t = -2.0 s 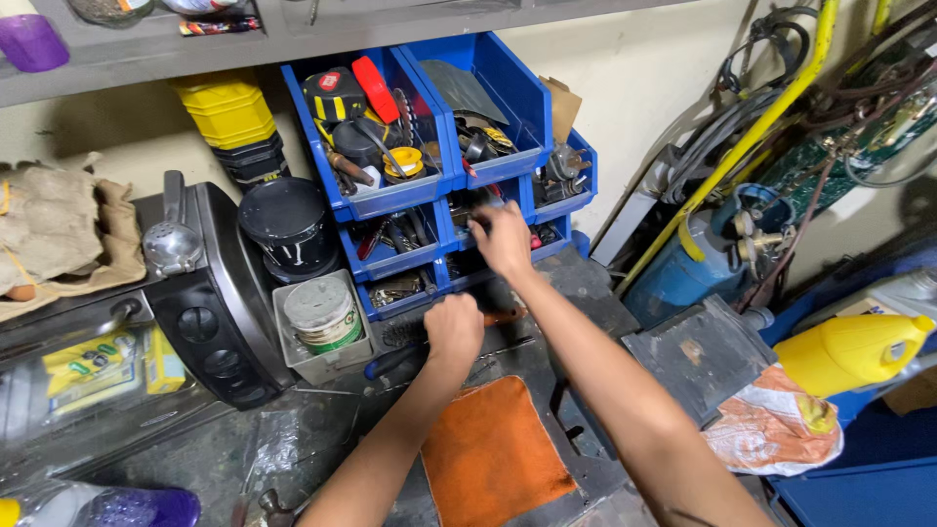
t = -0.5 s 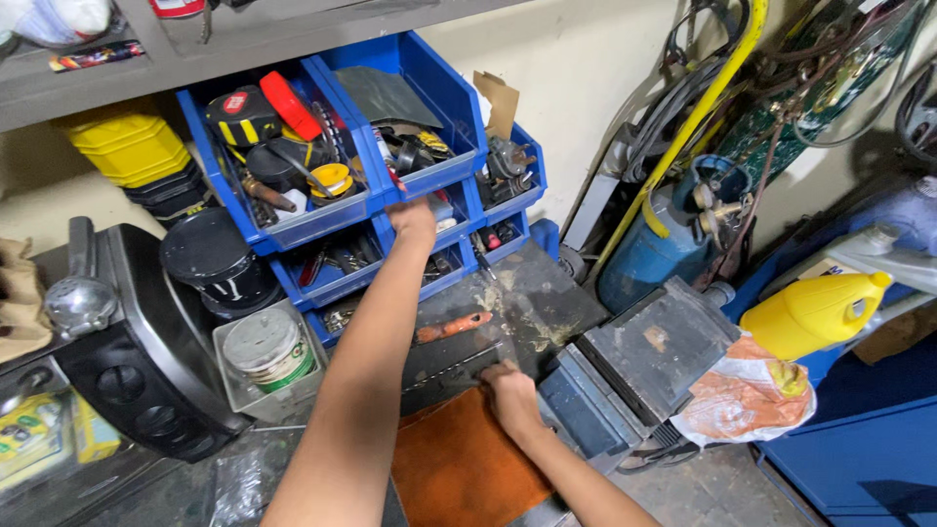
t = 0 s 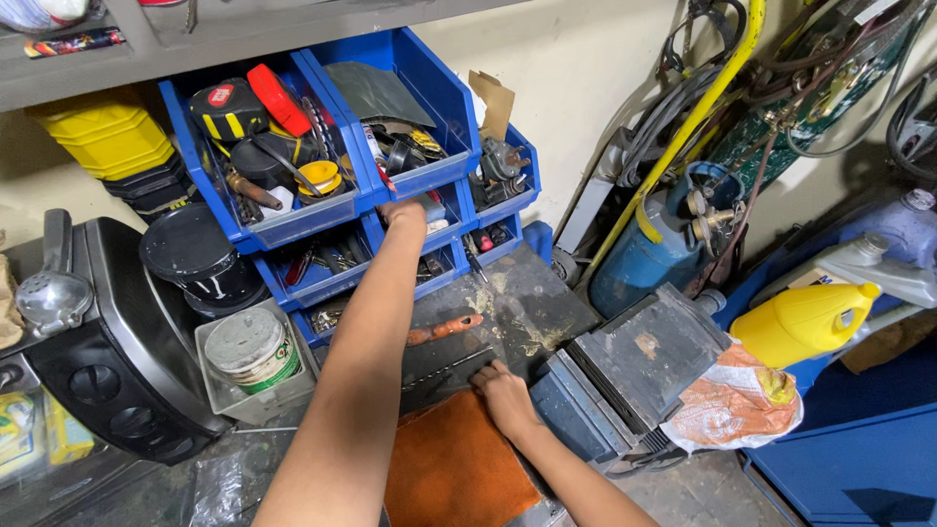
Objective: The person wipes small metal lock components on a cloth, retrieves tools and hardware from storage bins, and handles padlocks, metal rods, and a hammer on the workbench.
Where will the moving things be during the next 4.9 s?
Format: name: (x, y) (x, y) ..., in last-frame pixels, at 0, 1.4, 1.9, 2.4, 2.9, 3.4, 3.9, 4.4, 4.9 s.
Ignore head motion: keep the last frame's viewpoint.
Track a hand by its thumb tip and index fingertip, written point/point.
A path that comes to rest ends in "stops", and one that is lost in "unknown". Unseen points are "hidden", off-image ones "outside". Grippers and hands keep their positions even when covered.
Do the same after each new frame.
small brass lock component: hidden hidden hidden hidden hidden hidden (465, 329) (461, 379) (455, 369)
left hand: (404, 194)/(397, 188) (411, 361)/(409, 360) (419, 364)/(413, 365) (408, 371)/(409, 370) (414, 367)/(407, 368) (404, 360)/(398, 355) (386, 310)/(381, 274) (401, 253)/(401, 247) (414, 222)/(414, 219)
right hand: (484, 389)/(475, 384) (461, 365)/(460, 349) (463, 353)/(456, 357) (454, 349)/(448, 351) (424, 298)/(439, 302) (422, 210)/(423, 194) (456, 330)/(464, 319) (471, 382)/(471, 373) (467, 373)/(468, 362)

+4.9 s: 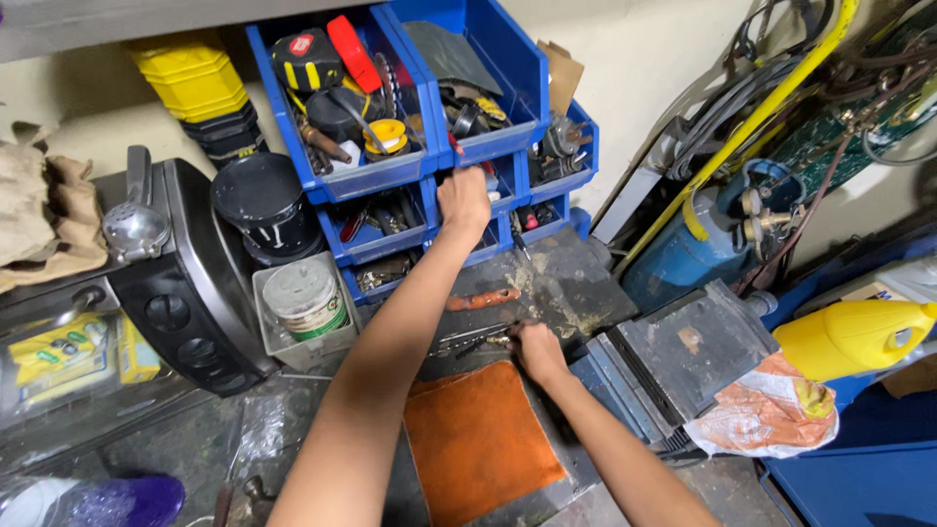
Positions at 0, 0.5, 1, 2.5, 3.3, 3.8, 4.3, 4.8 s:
brass padlock with dark markings: hidden hidden hidden hidden hidden (468, 180) (568, 257) (561, 303)
gray marker with red cap: hidden hidden (493, 185) (477, 355) stops
left hand: (474, 188)/(474, 185) (488, 153)/(479, 148) (496, 187)/(488, 203) (457, 343)/(456, 327) (464, 361)/(463, 342) (472, 367)/(473, 352) (450, 339)/(448, 328) (483, 324)/(476, 320)
right hand: (510, 344)/(512, 334) (511, 335)/(515, 328) (514, 336)/(520, 329) (456, 169)/(460, 145) (460, 155)/(461, 150) (461, 174)/(457, 142) (560, 257)/(560, 226) (564, 302)/(565, 285)

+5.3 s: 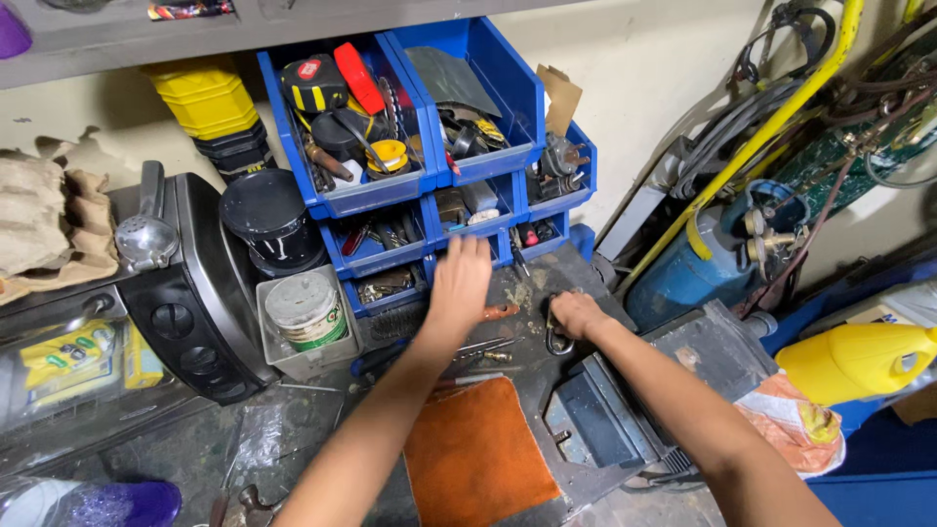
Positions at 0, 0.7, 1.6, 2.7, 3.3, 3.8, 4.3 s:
tarnished brass padlock: hidden hidden hidden hidden (460, 209) (465, 208) (514, 282)
small white cylindrical piece: (483, 217) (483, 217) (544, 274) hidden (553, 373) stops
left hand: (492, 294)/(477, 256) (475, 199)/(474, 191) (535, 286)/(539, 286) (481, 379)/(470, 366) (491, 378)/(480, 367) (476, 367)/(470, 364) (417, 360)/(412, 354)
right hand: (559, 333)/(560, 312) (573, 321)/(585, 290) (607, 325)/(622, 299) (443, 225)/(434, 190) (471, 202)/(459, 188) (470, 212)/(470, 190) (519, 287)/(521, 247)

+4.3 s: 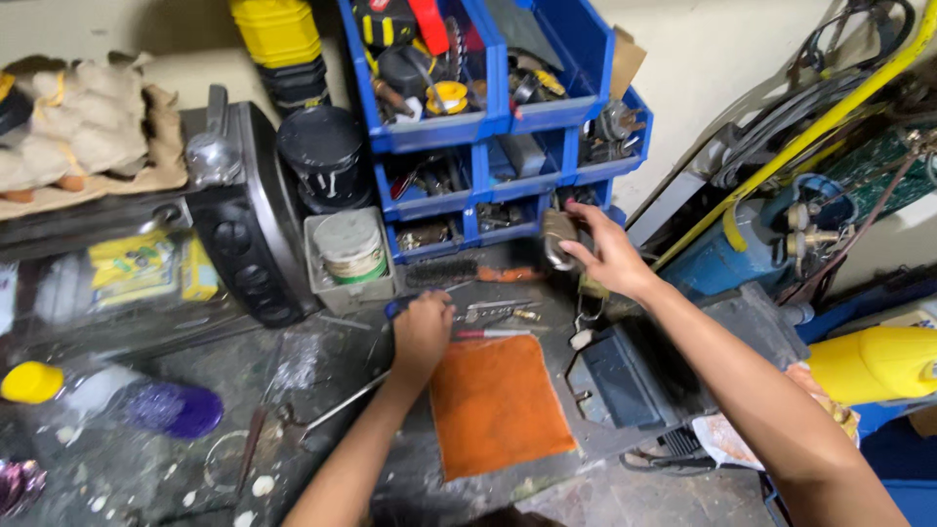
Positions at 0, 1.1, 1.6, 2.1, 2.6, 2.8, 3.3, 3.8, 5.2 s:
tarnished brass padlock: (558, 240) (351, 343) (339, 338) (315, 343) (321, 337) (312, 344) stops
left hand: (452, 307)/(447, 302) (263, 365)/(264, 362) (263, 368)/(264, 364) (262, 366)/(263, 362) (293, 350)/(293, 346) (355, 342)/(354, 338) (479, 336)/(475, 337) (481, 336)/(477, 337) (473, 342)/(473, 341)
right hand: (562, 244)/(569, 205) (355, 350)/(357, 319) (348, 343)/(354, 315) (319, 341)/(338, 318) (317, 345)/(343, 327) (401, 315)/(408, 310) (519, 161)/(532, 158) (513, 159)/(519, 148) (514, 150)/(517, 146)

